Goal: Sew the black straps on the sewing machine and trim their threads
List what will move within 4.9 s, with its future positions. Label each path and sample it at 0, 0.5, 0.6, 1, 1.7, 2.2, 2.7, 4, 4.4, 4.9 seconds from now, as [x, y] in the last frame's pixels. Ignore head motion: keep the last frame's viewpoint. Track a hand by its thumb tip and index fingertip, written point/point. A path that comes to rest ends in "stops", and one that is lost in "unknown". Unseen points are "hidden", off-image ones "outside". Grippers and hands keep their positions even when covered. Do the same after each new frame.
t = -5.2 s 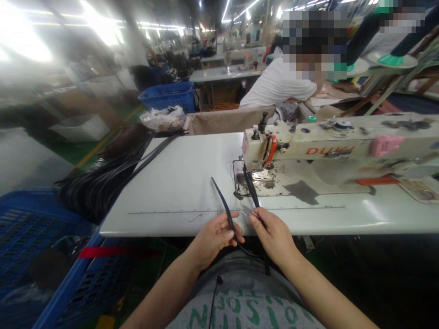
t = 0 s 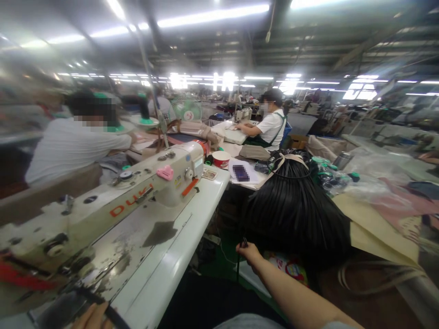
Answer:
black strap: hidden [122, 313] [119, 317] [91, 305] [59, 298] [45, 291] outside hidden hidden hidden
black strap: [241, 249] [237, 214] [238, 212] [233, 210] [224, 206] [212, 200] [205, 201] [97, 310] [93, 306] [90, 304]
metal thread snips: [244, 243] [229, 235] [230, 230] [225, 224] [222, 212] [214, 215] [207, 224] [127, 309] [126, 309] [120, 304]
right hand: [237, 233]/[239, 237] [221, 237]/[225, 235] [220, 236]/[225, 233] [220, 219]/[221, 221] [207, 217]/[211, 211] [196, 222]/[202, 214] [189, 230]/[194, 222] [114, 320]/[109, 307] [114, 317]/[104, 307] [117, 310]/[103, 302]

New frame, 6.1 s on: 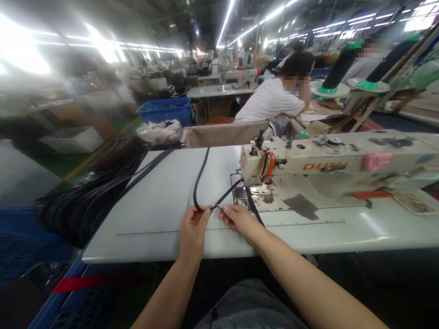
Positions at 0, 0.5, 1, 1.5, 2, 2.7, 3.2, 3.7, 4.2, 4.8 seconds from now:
black strap: [199, 176] [196, 182] [146, 180] [102, 213] hidden hidden hidden hidden hidden hidden
black strap: [250, 201] [249, 197] [247, 195] [245, 190] [245, 190] [250, 198] [251, 201] [254, 206] [253, 200] [246, 188]
metal thread snips: [220, 208] hidden hidden hidden hidden hidden hidden hidden [269, 224] [273, 225]
left hand: [209, 210]/[204, 208] [198, 219]/[196, 217] [104, 216]/[107, 210] [33, 273]/[27, 285] unknown
right hand: [220, 203]/[220, 217] [255, 218]/[254, 207] [259, 225]/[255, 210] [256, 223]/[254, 209] [257, 223]/[254, 209] [260, 226]/[255, 210] [259, 227]/[256, 211] [258, 226]/[257, 212] [266, 222]/[261, 220] [266, 222]/[261, 223]

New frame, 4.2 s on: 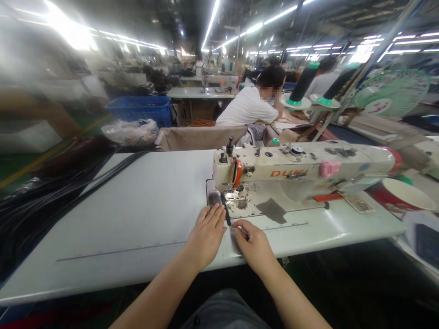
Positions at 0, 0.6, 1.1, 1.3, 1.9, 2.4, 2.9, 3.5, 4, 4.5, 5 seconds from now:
black strap: [226, 207] [220, 193] [218, 193] [218, 193] [208, 163] [202, 166] [196, 170] [198, 183] [192, 212] [227, 256] [222, 247]
metal thread snips: [240, 230] [243, 232] [243, 232] [244, 232] [245, 235] [245, 234] [245, 234] [245, 235] [269, 246] [380, 309] hidden
left hand: [224, 226]/[227, 211] [219, 215]/[225, 204] [212, 212]/[224, 201] [211, 211]/[224, 201] [219, 188]/[224, 186] [216, 194]/[218, 192] [215, 198]/[216, 199] [223, 212]/[223, 204] [226, 226]/[226, 214] [229, 230]/[227, 224] [224, 231]/[223, 226]
right hand: [237, 229]/[233, 227] [237, 229]/[233, 230] [237, 229]/[234, 230] [238, 229]/[234, 231] [240, 231]/[235, 233] [239, 231]/[235, 233] [240, 232]/[236, 233] [240, 233]/[236, 234] [260, 239]/[253, 245] [373, 288]/[362, 295] unknown

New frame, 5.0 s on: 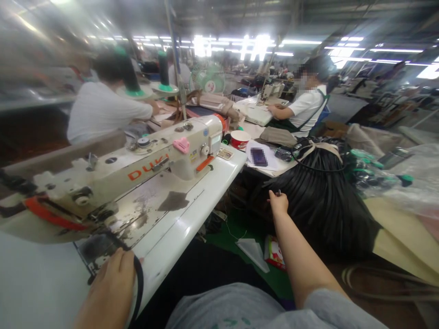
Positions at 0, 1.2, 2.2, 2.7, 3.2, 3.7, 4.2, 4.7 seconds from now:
black strap: [139, 279] [144, 277] [137, 278] [145, 274] [141, 258] [105, 239] [93, 232] [44, 204]
black strap: hidden [254, 207] [259, 195] [214, 219] [184, 229] [168, 238] [164, 241] [161, 242]
metal thread snips: hidden [248, 215] [256, 202] [223, 215] [198, 234] [184, 242] [179, 244] [178, 244]
left hand: [130, 264]/[131, 257] [137, 258]/[136, 250] [124, 266]/[131, 244] [121, 262]/[127, 247] [119, 259]/[127, 245] [119, 258]/[126, 247] [117, 259]/[126, 245] [102, 258]/[114, 238]

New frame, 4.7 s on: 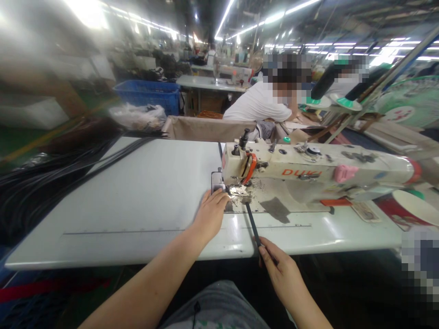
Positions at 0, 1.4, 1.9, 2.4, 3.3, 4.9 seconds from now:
black strap: [221, 154] hidden hidden [220, 156] [184, 167] [108, 167]
black strap: [257, 236] [232, 211] [231, 209] [232, 208] [229, 197] [227, 193]
metal thread snips: [272, 256] [241, 229] [238, 225] [240, 221] [212, 210] hidden
right hand: [260, 245]/[254, 239] [238, 228]/[234, 215] [237, 225]/[233, 213] [239, 224]/[236, 212] [212, 204]/[209, 215] [235, 224]/[233, 209]

